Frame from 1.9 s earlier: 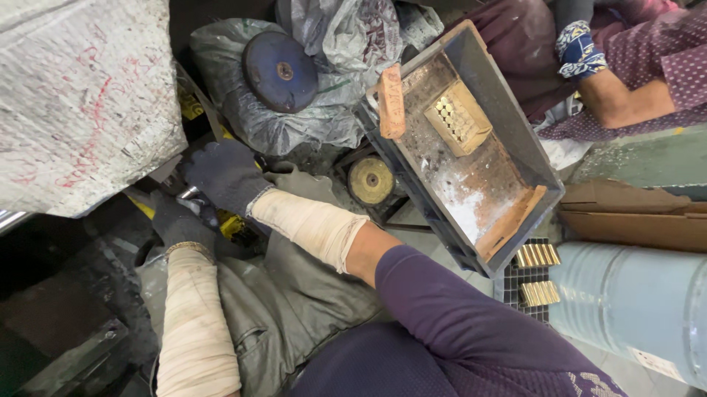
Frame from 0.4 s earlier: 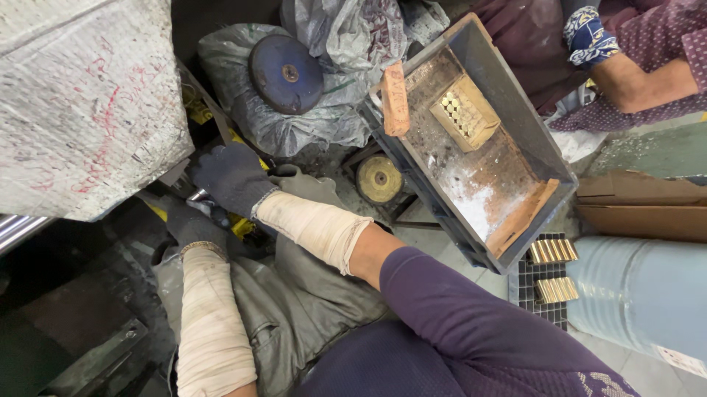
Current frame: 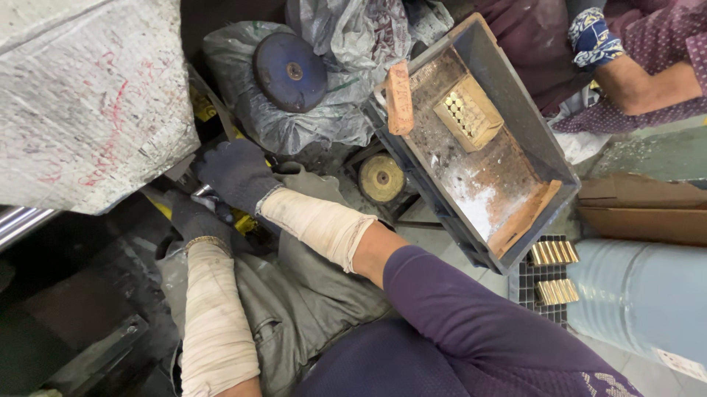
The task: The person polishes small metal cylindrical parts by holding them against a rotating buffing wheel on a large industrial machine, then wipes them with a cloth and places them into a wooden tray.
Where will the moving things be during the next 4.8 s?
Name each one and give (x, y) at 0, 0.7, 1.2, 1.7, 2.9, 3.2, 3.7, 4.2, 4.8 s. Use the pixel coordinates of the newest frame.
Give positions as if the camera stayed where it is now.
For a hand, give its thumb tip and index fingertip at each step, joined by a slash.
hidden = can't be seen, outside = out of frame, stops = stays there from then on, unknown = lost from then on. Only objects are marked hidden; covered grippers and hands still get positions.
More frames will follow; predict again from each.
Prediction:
brass cylindrical part on a handled holder: (202, 191) (203, 191) (204, 190) (203, 189) (205, 192) (208, 189) (225, 192) (223, 193) (219, 192)
left hand: (168, 191)/(202, 186) (187, 188)/(203, 190) (173, 189)/(192, 177) (176, 191)/(197, 182) (179, 192)/(205, 185) (184, 187)/(207, 184) (193, 193)/(223, 193) (193, 194)/(231, 190) (190, 190)/(212, 182)
right hand: (209, 178)/(211, 174) (212, 179)/(212, 175) (213, 176)/(213, 173) (214, 174)/(215, 174) (216, 177)/(216, 176) (222, 177)/(220, 174) (232, 186)/(236, 181) (229, 181)/(229, 178) (228, 179)/(229, 178)

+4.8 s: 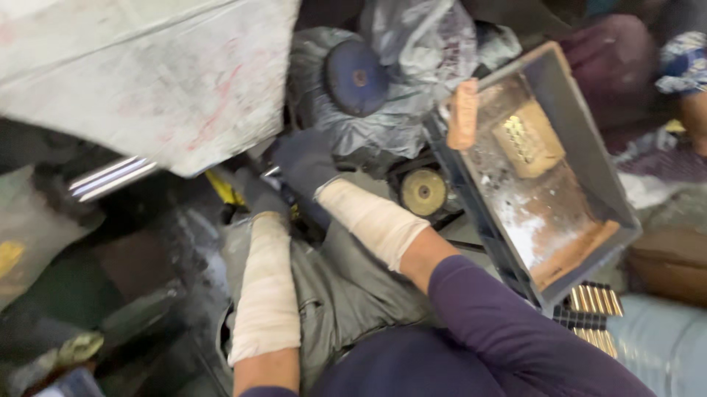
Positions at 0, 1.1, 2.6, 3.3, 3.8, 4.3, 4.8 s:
brass cylindrical part on a handled holder: (271, 172) (273, 179) (260, 185) (255, 175) (255, 175) (251, 179) (248, 162)
left hand: (242, 167)/(262, 164) (245, 168)/(259, 174) (229, 172)/(242, 176) (223, 172)/(264, 174) (224, 171)/(267, 170) (226, 173)/(267, 163) (235, 150)/(258, 147)
right hand: (285, 160)/(286, 160) (286, 187)/(287, 179) (277, 188)/(275, 184) (262, 165)/(267, 164) (260, 169)/(266, 166) (263, 178)/(267, 171) (273, 156)/(273, 155)

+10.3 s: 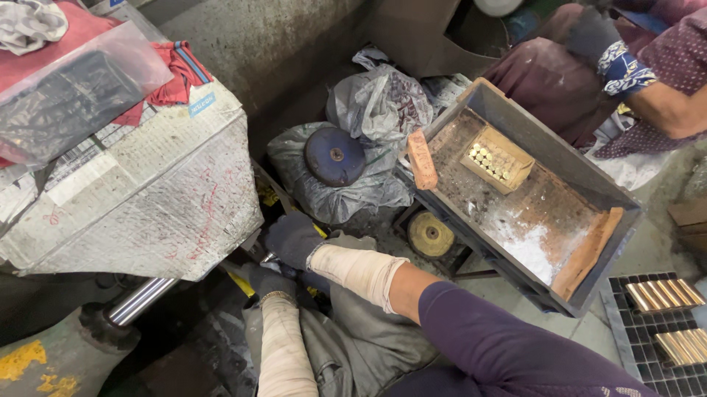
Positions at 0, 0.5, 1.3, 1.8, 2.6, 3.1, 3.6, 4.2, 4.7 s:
brass cylindrical part on a handled holder: (268, 257) (267, 257) (299, 363) outside (254, 258) (262, 251) (258, 258) stops
left hand: (245, 259)/(268, 247) (243, 260)/(264, 244) (289, 336)/(293, 328) (305, 360)/(326, 367) (230, 259)/(265, 251) (242, 255)/(267, 249) (239, 264)/(270, 250) (237, 266)/(266, 249) (236, 263)/(267, 243)
right hand: (279, 246)/(280, 244) (279, 245)/(279, 243) outside outside (257, 257)/(260, 254) (256, 255)/(261, 248) (256, 252)/(262, 247) (259, 253)/(261, 251) (263, 254)/(263, 253)

